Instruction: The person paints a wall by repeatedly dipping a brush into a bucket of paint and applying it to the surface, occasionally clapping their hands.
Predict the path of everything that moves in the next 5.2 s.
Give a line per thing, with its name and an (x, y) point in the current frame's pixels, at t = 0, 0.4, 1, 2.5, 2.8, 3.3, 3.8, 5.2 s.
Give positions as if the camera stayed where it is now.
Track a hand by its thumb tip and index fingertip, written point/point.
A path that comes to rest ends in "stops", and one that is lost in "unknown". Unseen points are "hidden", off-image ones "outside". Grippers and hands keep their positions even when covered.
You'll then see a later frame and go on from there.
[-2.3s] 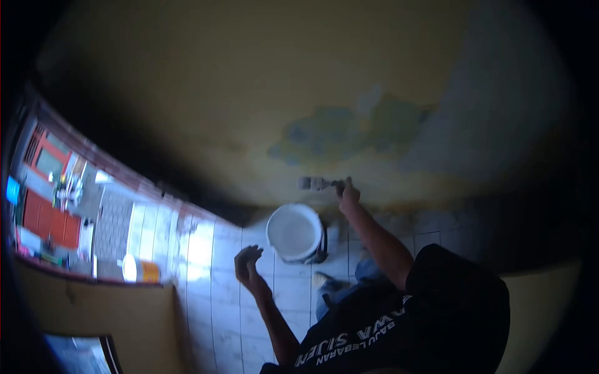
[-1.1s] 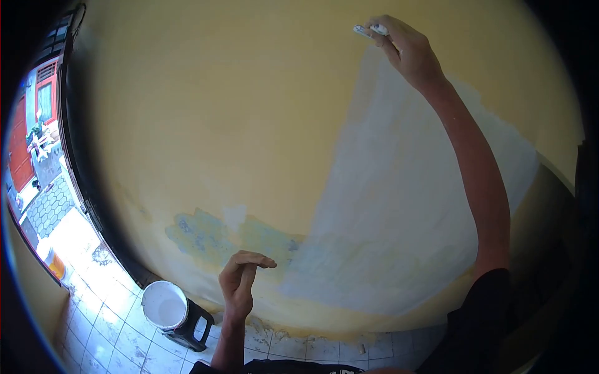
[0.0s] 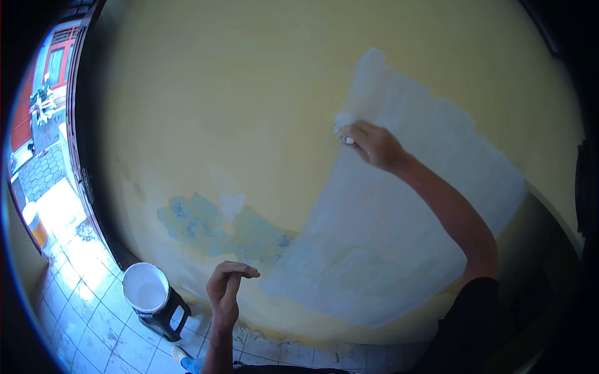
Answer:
white-stained paintbrush: (344, 132) (403, 56) (364, 112) (375, 85) (317, 199) (379, 59) (201, 248) (147, 294)
left hand: (237, 272)/(246, 268) (241, 271)/(250, 270) (235, 275)/(245, 271) (240, 275)/(249, 269) (229, 267)/(237, 262) (210, 253)/(216, 250) (131, 237)/(136, 235) (109, 296)/(111, 290)
right hand: (352, 133)/(351, 129) (400, 60)/(400, 56) (372, 112)/(371, 109) (375, 98)/(372, 93) (329, 200)/(323, 200) (393, 63)/(388, 63) (205, 249)/(202, 245) (148, 292)/(147, 292)

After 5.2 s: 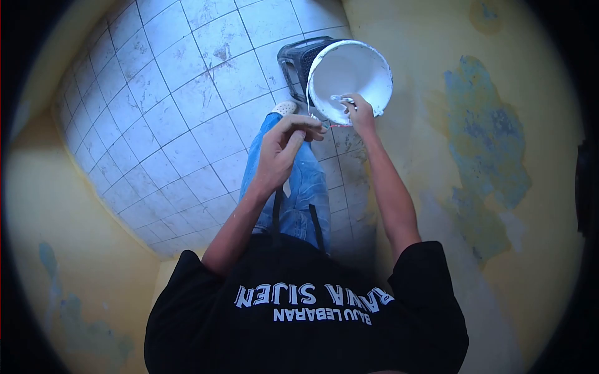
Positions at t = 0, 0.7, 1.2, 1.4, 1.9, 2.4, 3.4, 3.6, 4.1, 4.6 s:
white-stained paintbrush: (343, 99) (383, 104) (471, 149) (513, 251) outside (479, 319) (487, 331) (477, 285) outside (491, 340)
left hand: (303, 133)/(318, 123) (291, 121)/(307, 110) (416, 134)/(432, 126) (473, 211)/(477, 216) (444, 323)/(448, 324) (428, 319)/(432, 321) (408, 282)/(414, 284) (415, 286)/(420, 289) (428, 304)/(430, 308) (429, 309)/(431, 312)
right hand: (348, 100)/(347, 96) (400, 97)/(398, 106) (478, 181)/(474, 177) (497, 276)/(499, 272) outside (475, 322)/(479, 322) (482, 325)/(483, 328) (465, 289)/(467, 288) outside (484, 346)/(486, 346)

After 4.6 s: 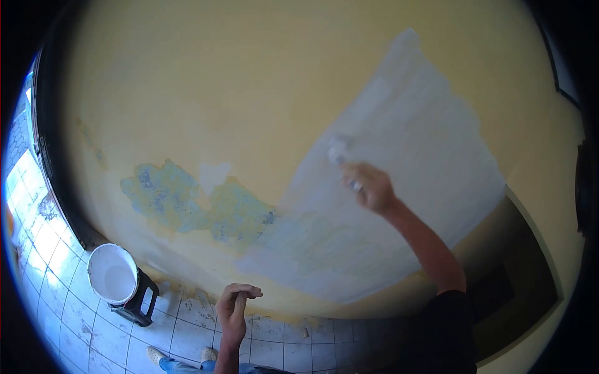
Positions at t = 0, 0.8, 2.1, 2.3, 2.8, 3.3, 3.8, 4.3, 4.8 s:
white-stained paintbrush: (342, 162) (313, 222) (292, 201) (254, 253) (303, 191) (255, 249) (279, 226) (208, 288) (130, 276)
left hand: (244, 292)/(252, 289) (250, 303)/(260, 300) (222, 315)/(228, 309) (211, 314)/(216, 309) (221, 300)/(228, 295) (214, 297)/(220, 296) (221, 306)/(225, 306) (194, 309)/(198, 307) (128, 322)/(128, 314)
right hand: (361, 169)/(353, 165) (326, 221)/(323, 223) (291, 212)/(287, 210) (262, 260)/(255, 260) (315, 210)/(317, 203) (260, 260)/(257, 258) (281, 246)/(290, 238) (213, 291)/(212, 288) (135, 274)/(134, 270)

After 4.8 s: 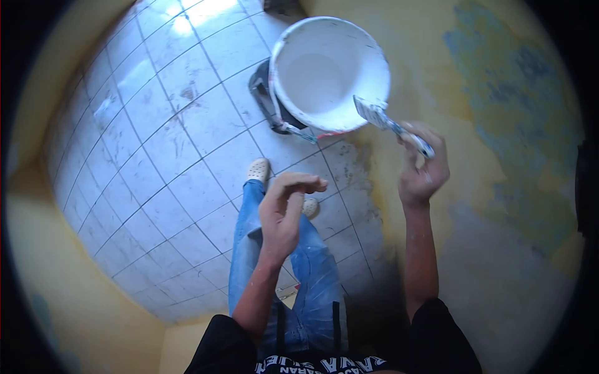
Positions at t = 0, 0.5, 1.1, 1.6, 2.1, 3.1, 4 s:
white-stained paintbrush: (387, 122) (309, 64) (315, 85) (340, 78) (370, 72) (528, 268) (511, 256)
left hand: (301, 191)/(316, 179) (277, 126)/(290, 117) (268, 106)/(279, 98) (258, 104)/(269, 95) (271, 119)/(284, 106) (442, 274)/(452, 277) (413, 281)/(418, 283)
right hand: (402, 131)/(407, 125) (315, 62)/(315, 60) (323, 79)/(321, 77) (352, 60)/(351, 66) (406, 61)/(398, 64) (508, 281)/(514, 284) (504, 272)/(509, 265)

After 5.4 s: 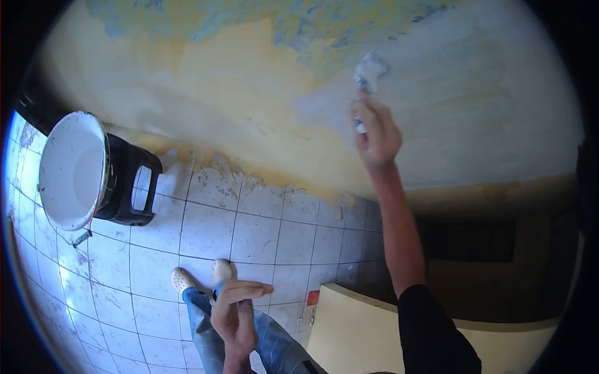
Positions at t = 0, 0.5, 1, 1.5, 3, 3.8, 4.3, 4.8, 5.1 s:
white-stained paintbrush: (366, 86) (440, 51) (314, 96) (298, 107) (124, 155) (72, 181) (85, 179) (187, 110) (280, 129)
left hand: (246, 298)/(258, 292) (234, 285)/(246, 278) (207, 284)/(215, 273) (213, 273)/(221, 261) (136, 289)/(131, 275) (83, 293)/(73, 279) (85, 285)/(78, 269) (127, 262)/(125, 247) (169, 221)/(173, 206)
right hand: (359, 109)/(361, 99) (439, 74)/(446, 67) (324, 105)/(325, 100) (310, 105)/(308, 101) (133, 156)/(135, 144) (69, 182)/(69, 177) (66, 168)/(75, 166) (222, 82)/(216, 89) (314, 146)/(306, 143)

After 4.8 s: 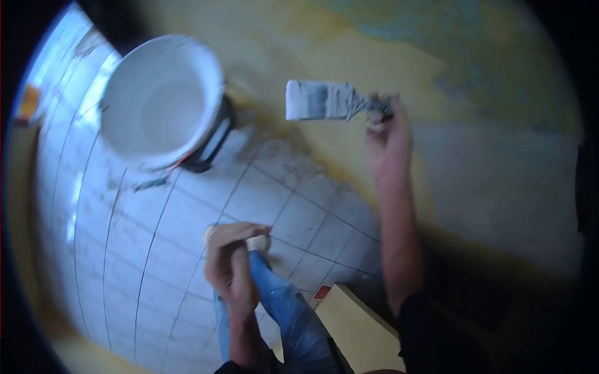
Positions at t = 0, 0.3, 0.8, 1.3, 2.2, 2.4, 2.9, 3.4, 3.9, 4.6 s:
white-stained paintbrush: (344, 101) (394, 148) (419, 170) (407, 168) (446, 173) (427, 169) (440, 172) (395, 172) (397, 164) (429, 175)
left hand: (243, 246)/(252, 231) (311, 214)/(321, 201) (382, 211)/(390, 209) (400, 169)/(405, 173) (425, 188)/(437, 188) (433, 189)/(445, 191) (433, 189)/(442, 194) (445, 193)/(459, 196) (434, 201)/(449, 202) (486, 224)/(501, 224)
right hand: (395, 97)/(383, 98) (418, 176)/(411, 170) (425, 191)/(419, 182) (408, 188)/(403, 178) (434, 201)/(434, 186) (423, 186)/(420, 172) (433, 192)/(431, 176) (390, 197)/(387, 184) (394, 186)/(389, 172) (420, 200)/(418, 183)

